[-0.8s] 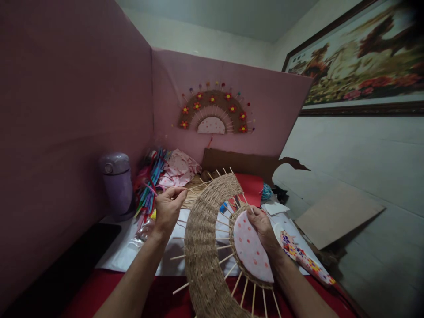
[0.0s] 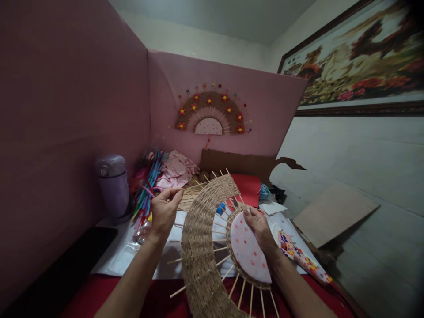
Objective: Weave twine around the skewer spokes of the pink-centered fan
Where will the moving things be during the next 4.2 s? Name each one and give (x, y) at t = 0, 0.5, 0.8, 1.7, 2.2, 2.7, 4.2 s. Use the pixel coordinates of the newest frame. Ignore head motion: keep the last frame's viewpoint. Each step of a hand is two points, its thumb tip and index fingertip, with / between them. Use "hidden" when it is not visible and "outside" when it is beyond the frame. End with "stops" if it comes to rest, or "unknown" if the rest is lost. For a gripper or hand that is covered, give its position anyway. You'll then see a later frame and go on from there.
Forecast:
jute twine strand: (182, 192) (177, 190) (174, 188) (172, 188) (181, 195) (180, 194) (188, 206)
left hand: (184, 191)/(184, 192) (179, 189)/(178, 187) (175, 187)/(174, 185) (173, 186)/(172, 186) (181, 194)/(181, 196) (179, 193)/(180, 195) (190, 204)/(191, 206)

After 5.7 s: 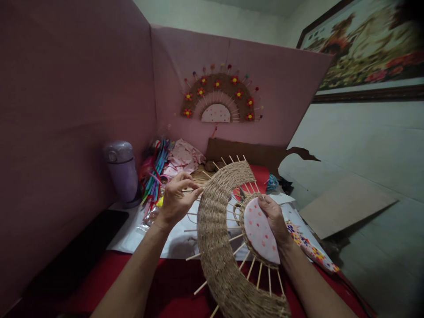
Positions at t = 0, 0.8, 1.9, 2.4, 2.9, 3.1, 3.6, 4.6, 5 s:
woven fan with pink center: (230, 233) (232, 231) (233, 230) (234, 229) (236, 229) (236, 229) (237, 228) (240, 220) (244, 217)
jute twine strand: (198, 192) (194, 213) (195, 214) (189, 217) (190, 213) (190, 213) (189, 217) (211, 188) (218, 180)
left hand: (201, 188)/(200, 191) (204, 190)/(205, 193) (202, 190)/(205, 191) (201, 185)/(199, 190) (201, 190)/(204, 187) (203, 193)/(207, 190) (201, 191)/(206, 191) (216, 184)/(217, 187) (222, 178)/(222, 181)
right hand: (259, 196)/(257, 202) (261, 195)/(261, 201) (263, 195)/(263, 200) (265, 194)/(264, 200) (267, 194)/(266, 200) (267, 193)/(267, 200) (266, 194)/(266, 199) (274, 190)/(273, 197) (282, 189)/(280, 198)

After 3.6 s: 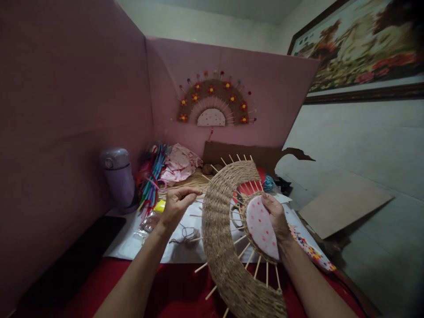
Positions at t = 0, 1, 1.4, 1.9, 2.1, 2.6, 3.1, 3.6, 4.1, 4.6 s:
woven fan with pink center: (233, 231) (237, 223) (241, 219) (241, 219) (241, 220) (242, 220) (242, 214) stops
jute twine strand: (185, 221) (207, 192) (213, 183) (210, 192) (211, 193) (210, 196) stops
left hand: (196, 194)/(201, 195) (211, 187)/(212, 190) (217, 181)/(218, 184) (216, 189)/(217, 189) (217, 194)/(218, 190) (214, 199)/(218, 191) (218, 193)/(215, 198) stops
right hand: (261, 196)/(261, 200) (269, 191)/(269, 198) (277, 190)/(276, 199) (277, 190)/(275, 199) (276, 191)/(276, 199) (279, 190)/(277, 199) (283, 189)/(281, 199) stops

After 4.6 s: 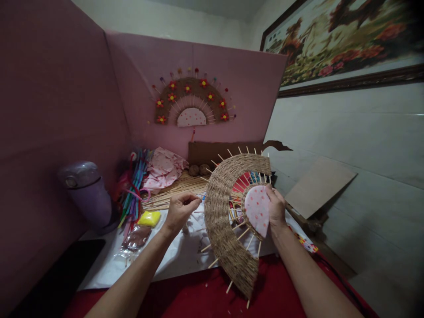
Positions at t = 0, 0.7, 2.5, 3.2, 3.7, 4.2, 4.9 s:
woven fan with pink center: (232, 212) (231, 211) (235, 209) (236, 198) (240, 195) (241, 195) (244, 189)
jute twine strand: (198, 202) (195, 199) (203, 204) (202, 211) (205, 213) stops
left hand: (202, 201)/(201, 206) (193, 199)/(194, 204) (205, 200)/(202, 216) (202, 210)/(203, 213) (205, 213)/(207, 214) (206, 216)/(212, 209) (211, 214)/(212, 214)
right hand: (267, 185)/(267, 193) (267, 185)/(267, 194) (269, 185)/(267, 192) (274, 184)/(272, 194) (277, 185)/(274, 192) (277, 187)/(272, 191) (281, 187)/(277, 192)

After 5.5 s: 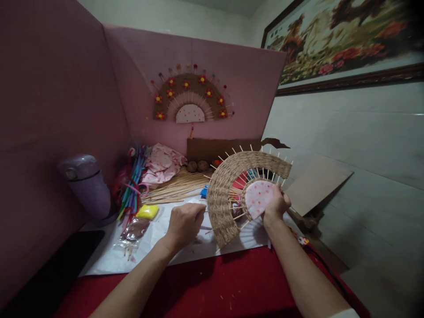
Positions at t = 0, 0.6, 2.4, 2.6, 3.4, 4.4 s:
woven fan with pink center: (240, 183) (243, 181) hidden hidden (260, 173) (257, 175)
jute twine strand: (205, 208) (208, 212) (214, 218) (216, 218) (212, 210) (217, 215)
left hand: (202, 210)/(206, 211) (208, 214)/(207, 217) (220, 217)/(215, 217) (219, 216)/(218, 222) (211, 216)/(214, 206) (216, 217)/(219, 215)

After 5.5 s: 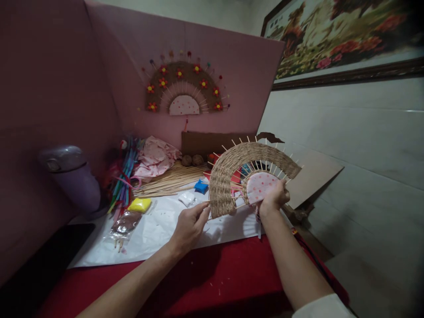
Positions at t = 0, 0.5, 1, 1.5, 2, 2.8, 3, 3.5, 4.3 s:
woven fan with pink center: (249, 170) (238, 171) (244, 168) (245, 169) (245, 169) (247, 169) (250, 168) (247, 168) (250, 169)
jute twine strand: (208, 207) (204, 205) (199, 201) (204, 210) (204, 212) (204, 208) (201, 205) (202, 207) (204, 205)
left hand: (209, 209)/(214, 209) (203, 206)/(206, 205) (199, 201)/(203, 200) (211, 206)/(205, 215) (212, 210)/(203, 217) (208, 205)/(206, 211) (199, 204)/(201, 204) (199, 207)/(199, 213) (200, 210)/(203, 212)
right hand: (282, 180)/(275, 182) (262, 175)/(254, 175) (263, 176)/(259, 174) (264, 176)/(259, 176) (265, 177)/(259, 176) (266, 177)/(260, 176) (269, 176)/(263, 176) (266, 177)/(261, 176) (270, 179)/(263, 177)

